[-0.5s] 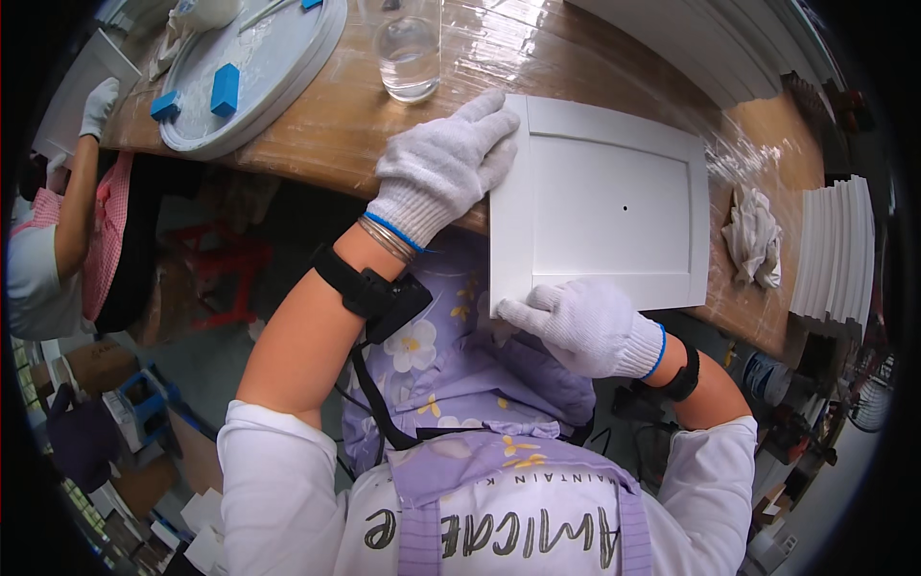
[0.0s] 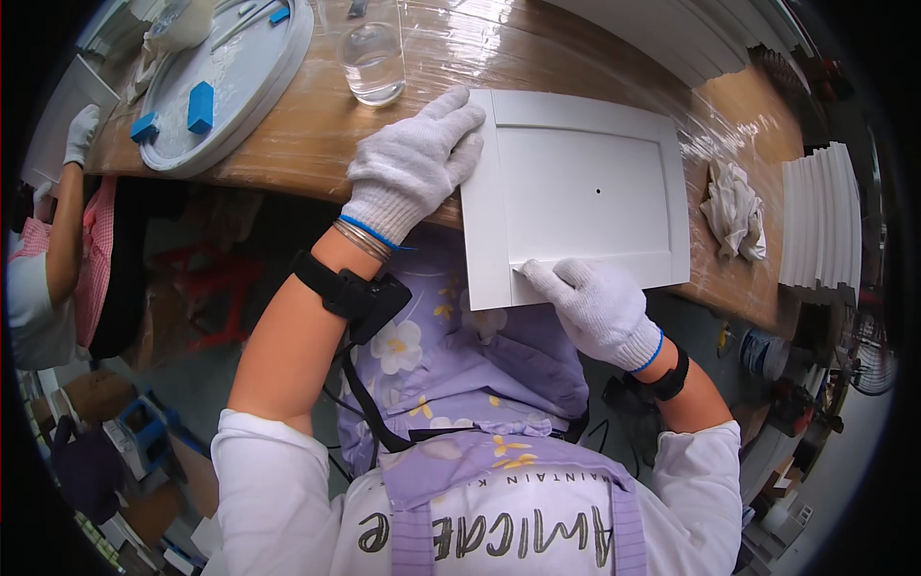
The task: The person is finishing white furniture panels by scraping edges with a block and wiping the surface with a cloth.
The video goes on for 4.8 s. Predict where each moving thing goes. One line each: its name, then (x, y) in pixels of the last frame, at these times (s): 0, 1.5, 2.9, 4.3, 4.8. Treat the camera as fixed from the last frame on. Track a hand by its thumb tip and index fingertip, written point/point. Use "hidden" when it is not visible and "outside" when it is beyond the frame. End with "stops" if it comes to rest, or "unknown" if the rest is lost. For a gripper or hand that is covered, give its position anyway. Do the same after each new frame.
white framed furniture panel: (584, 193) (584, 193) (569, 187) (556, 161) (558, 160)
small thin scraper blade: (517, 268) (517, 294) (689, 256) (619, 278) (622, 279)
left hand: (474, 141)/(471, 110) (472, 142)/(468, 111) (429, 268)/(435, 272) (525, 257)/(565, 191) (527, 257)/(566, 190)
right hand: (561, 298)/(528, 266) (561, 317)/(523, 292) (684, 275)/(691, 256) (648, 293)/(631, 268) (650, 297)/(633, 272)

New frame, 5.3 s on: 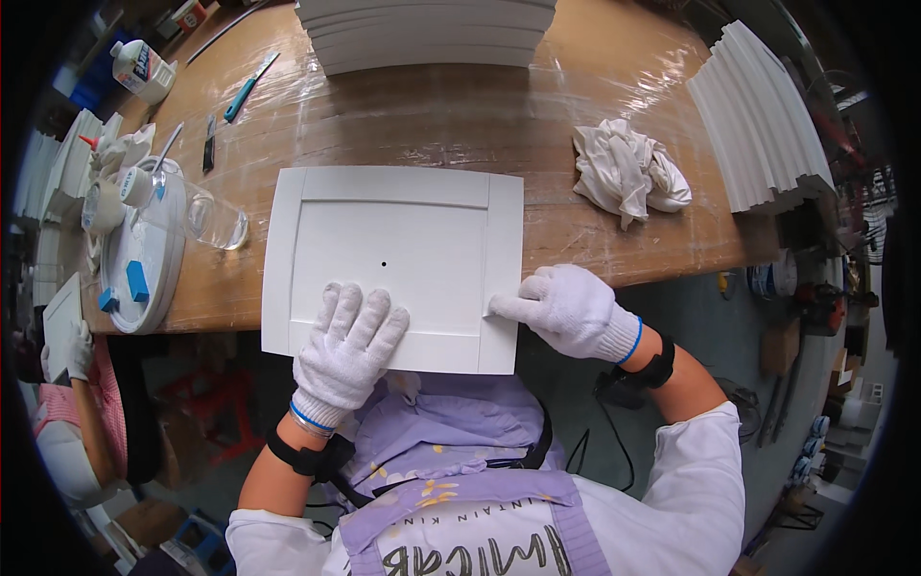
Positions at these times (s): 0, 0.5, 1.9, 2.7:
small thin scraper blade: (489, 314) (496, 191) (498, 237) (503, 195)
left hand: (380, 345)/(397, 310) (381, 351)/(399, 328) (382, 352)/(399, 323) (377, 348)/(394, 329)
right hand: (534, 304)/(501, 297) (530, 208)/(505, 184) (529, 254)/(502, 239) (532, 197)/(514, 183)

